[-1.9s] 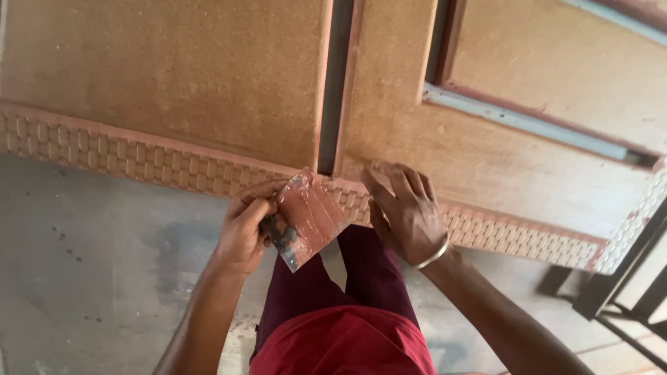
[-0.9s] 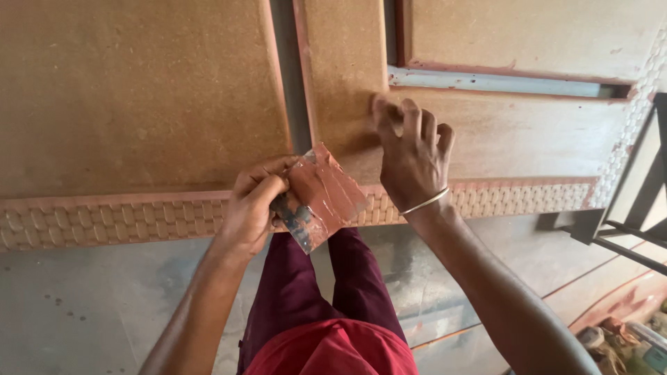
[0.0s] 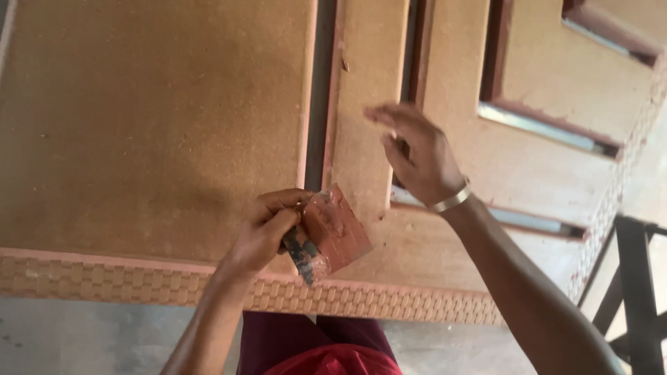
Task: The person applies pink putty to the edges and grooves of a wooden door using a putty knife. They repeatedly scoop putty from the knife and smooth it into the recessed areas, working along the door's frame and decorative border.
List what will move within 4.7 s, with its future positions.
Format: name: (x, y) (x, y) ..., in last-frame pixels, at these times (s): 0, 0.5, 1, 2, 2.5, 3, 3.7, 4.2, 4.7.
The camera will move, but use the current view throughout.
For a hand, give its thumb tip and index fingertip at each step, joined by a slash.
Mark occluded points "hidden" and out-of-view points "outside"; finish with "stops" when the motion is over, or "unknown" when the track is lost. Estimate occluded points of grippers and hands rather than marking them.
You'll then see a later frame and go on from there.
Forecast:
flat metal putty knife coated with pink putty: (325, 235) (335, 206) (324, 135) (324, 34) (330, 33) outside outside outside outside
left hand: (297, 214)/(321, 203) (304, 187)/(326, 175) (288, 114)/(315, 106) (282, 10)/outside (290, 6)/outside outside outside outside outside
right hand: (388, 132)/(370, 112) (394, 55)/(368, 48) (395, 53)/(364, 28) (421, 18)/outside (425, 30)/outside outside outside outside outside

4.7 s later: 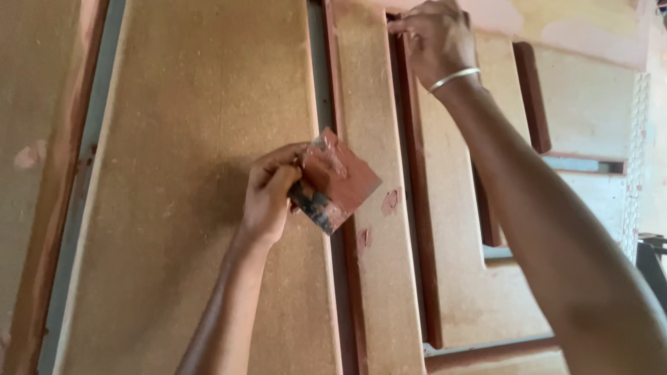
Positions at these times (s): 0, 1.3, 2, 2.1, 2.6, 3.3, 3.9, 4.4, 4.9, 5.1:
flat metal putty knife coated with pink putty: (331, 181) (421, 347) (439, 208) (433, 209) (428, 206) (426, 228) (409, 284) (420, 292) (445, 323) (452, 352)
left hand: (294, 171)/(320, 155) (415, 309)/(438, 307) (402, 196)/(423, 183) (399, 195)/(419, 179) (390, 196)/(411, 178) (388, 220)/(407, 199) (374, 276)/(389, 253) (385, 283)/(403, 261) (414, 300)/(425, 287) (429, 325)/(442, 315)
right hand: (422, 31)/(388, 23) outside/(439, 331) (428, 48)/(420, 28) (425, 46)/(410, 25) (442, 45)/(421, 30) (470, 48)/(446, 34) (468, 211)/(436, 197) (480, 194)/(459, 180) (502, 262)/(465, 261) (501, 354)/(475, 347)

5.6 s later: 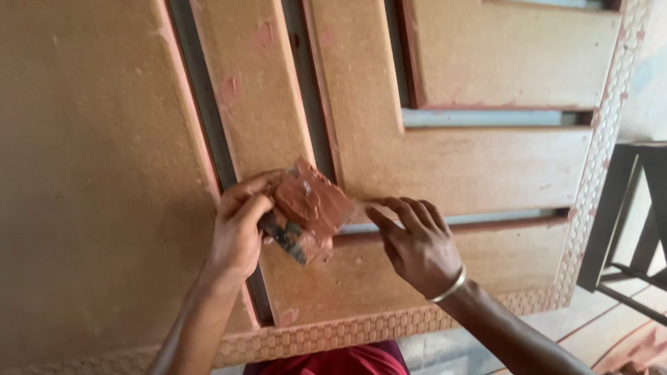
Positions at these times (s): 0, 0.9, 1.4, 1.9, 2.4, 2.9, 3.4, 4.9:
flat metal putty knife coated with pink putty: (305, 210) (336, 212) (349, 216) (349, 221) (356, 230) (384, 277) (423, 264) (429, 204)
left hand: (270, 199)/(294, 185) (302, 196)/(328, 181) (317, 199)/(341, 183) (323, 201)/(346, 192) (330, 209)/(352, 201) (367, 244)/(395, 238) (403, 238)/(419, 233) (401, 191)/(416, 174)
right hand: (388, 232)/(374, 208) (437, 175)/(420, 136) (437, 180)/(421, 148) (420, 164)/(405, 133) (418, 141)/(407, 123) (474, 278)/(441, 253) (508, 296)/(484, 292) (465, 237)/(477, 205)

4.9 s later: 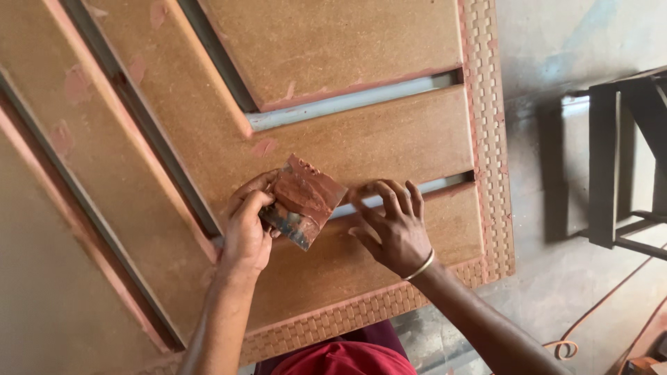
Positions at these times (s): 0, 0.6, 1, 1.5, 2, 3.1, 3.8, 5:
flat metal putty knife coated with pink putty: (302, 202) (351, 200) (362, 207) (376, 220) (410, 270) (423, 290) (414, 295) (319, 332)
left hand: (266, 195)/(282, 176) (318, 184)/(336, 171) (333, 189)/(351, 177) (351, 199)/(368, 189) (396, 235)/(411, 236) (401, 272)/(418, 266) (394, 270)/(410, 265) (288, 326)/(299, 307)
right hand: (355, 227)/(354, 192) (458, 132)/(454, 97) (469, 137)/(459, 112) (470, 199)/(462, 159) (462, 260)/(434, 238) (486, 278)/(481, 252) (480, 264)/(444, 243) (382, 245)/(348, 230)

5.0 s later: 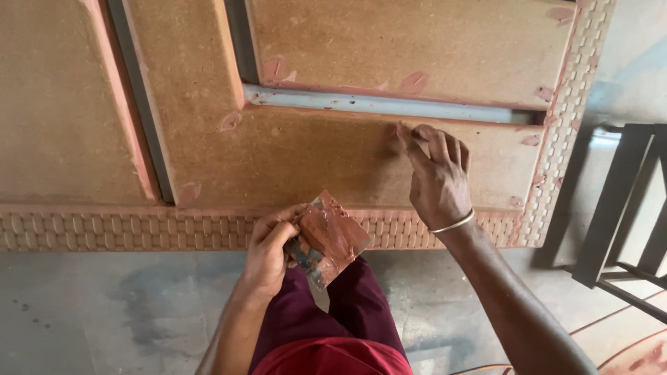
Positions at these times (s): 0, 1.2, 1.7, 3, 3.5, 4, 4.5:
flat metal putty knife coated with pink putty: (325, 240) (261, 282) (258, 191) outside outside outside outside
left hand: (294, 223)/(310, 207) (234, 254)/(257, 239) (218, 175)/(241, 158) outside outside outside outside
right hand: (426, 161)/(399, 128) (287, 287)/(230, 283) (325, 153)/(299, 132) outside outside outside outside

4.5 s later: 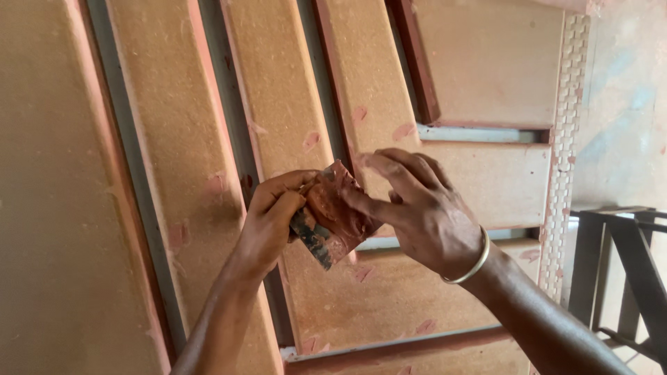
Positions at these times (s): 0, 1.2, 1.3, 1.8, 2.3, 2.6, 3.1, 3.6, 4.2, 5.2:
flat metal putty knife coated with pink putty: (333, 215) (329, 187) (327, 189) (333, 197) (388, 280) (429, 314) (425, 256) (422, 232) (439, 193) (457, 239)
left hand: (298, 191)/(325, 184) (287, 170)/(318, 167) (285, 171)/(316, 170) (293, 179)/(321, 177) (361, 243)/(392, 237) (414, 272)/(435, 279) (394, 239)/(412, 228) (387, 222)/(404, 200) (400, 186)/(421, 160) (426, 223)/(444, 203)
right hand: (390, 196)/(351, 196) outside outside (408, 6)/outside (480, 279)/(440, 257) (491, 332)/(452, 301) (489, 245)/(485, 219) (491, 244)/(477, 214) (498, 185)/(484, 149) (546, 190)/(542, 166)

